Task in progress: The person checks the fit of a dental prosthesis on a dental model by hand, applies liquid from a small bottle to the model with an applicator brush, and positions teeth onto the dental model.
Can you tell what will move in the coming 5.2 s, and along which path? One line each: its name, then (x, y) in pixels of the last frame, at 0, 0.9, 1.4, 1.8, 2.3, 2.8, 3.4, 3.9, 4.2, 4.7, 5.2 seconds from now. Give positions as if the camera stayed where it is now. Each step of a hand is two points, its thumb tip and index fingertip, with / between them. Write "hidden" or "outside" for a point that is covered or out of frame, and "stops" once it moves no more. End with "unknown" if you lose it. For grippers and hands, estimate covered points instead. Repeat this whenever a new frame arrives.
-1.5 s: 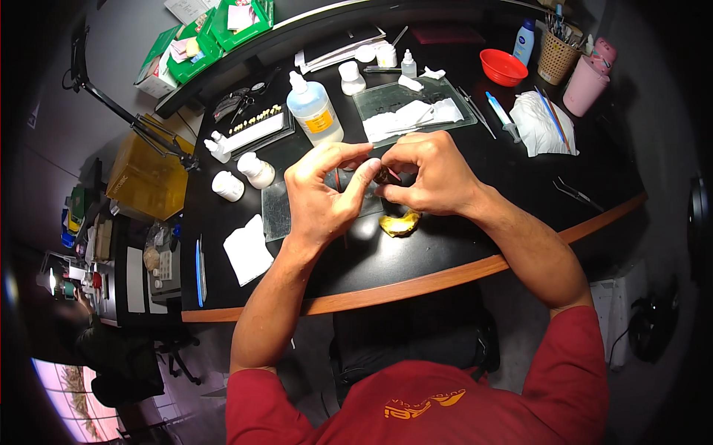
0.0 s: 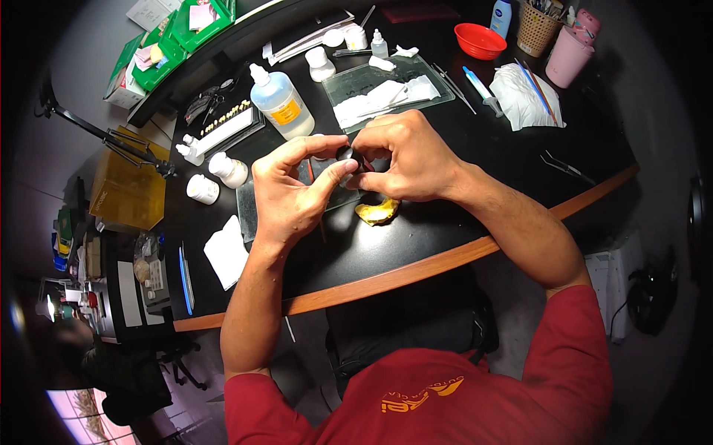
small dark bottle with pink label and black cap: (359, 162) (388, 134) (389, 134) (389, 134) (386, 144) stops
tiny white tooth crown: hidden (334, 171) (334, 163) (334, 157) (334, 149) (348, 148) stops
left hand: (349, 167)/(340, 139) (309, 163)/(310, 154) (330, 174)/(328, 162) (331, 163)/(329, 157) (335, 148)/(338, 140) (344, 155)/(347, 139) (346, 159)/(346, 140) (346, 158)/(343, 142) (344, 157)/(342, 143) (346, 163)/(343, 142) (341, 158)/(342, 146)
right hand: (356, 179)/(365, 159) (387, 151)/(397, 135) (388, 156)/(390, 136) (386, 155)/(386, 129) (367, 128)/(367, 94) (357, 150)/(354, 144) (357, 153)/(357, 147) (357, 153)/(353, 146) (357, 154)/(353, 147) (356, 149)/(355, 145) (357, 158)/(355, 149)

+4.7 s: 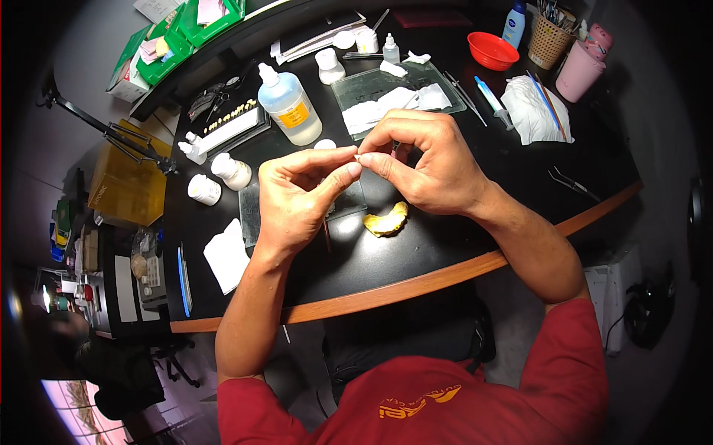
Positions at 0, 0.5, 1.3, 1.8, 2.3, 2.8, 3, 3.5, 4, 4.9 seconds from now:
yellow dental arch model: (387, 221) (387, 221) (387, 221) (387, 221) (387, 221) (386, 221) (387, 221) (360, 158) (359, 141) (357, 149)
tiny white tooth crown: (358, 158) (356, 161) (357, 160) (356, 158) (354, 159) (315, 144) (299, 133) (313, 132) (312, 137) (322, 142)
left hand: (355, 172)/(352, 150) (350, 166)/(351, 153) (348, 167)/(351, 154) (348, 169)/(351, 153) (347, 161)/(348, 153) (313, 147)/(312, 142) (296, 137)/(294, 126) (305, 140)/(304, 122) (305, 143)/(306, 122) (318, 145)/(316, 135)
right hand: (366, 158)/(365, 155) (366, 167)/(365, 158) (366, 167)/(365, 160) (365, 164)/(366, 160) (367, 164)/(362, 154) (409, 220)/(393, 211) (411, 214)/(393, 205) (374, 177)/(368, 162) (373, 153)/(366, 135) (370, 161)/(367, 145)

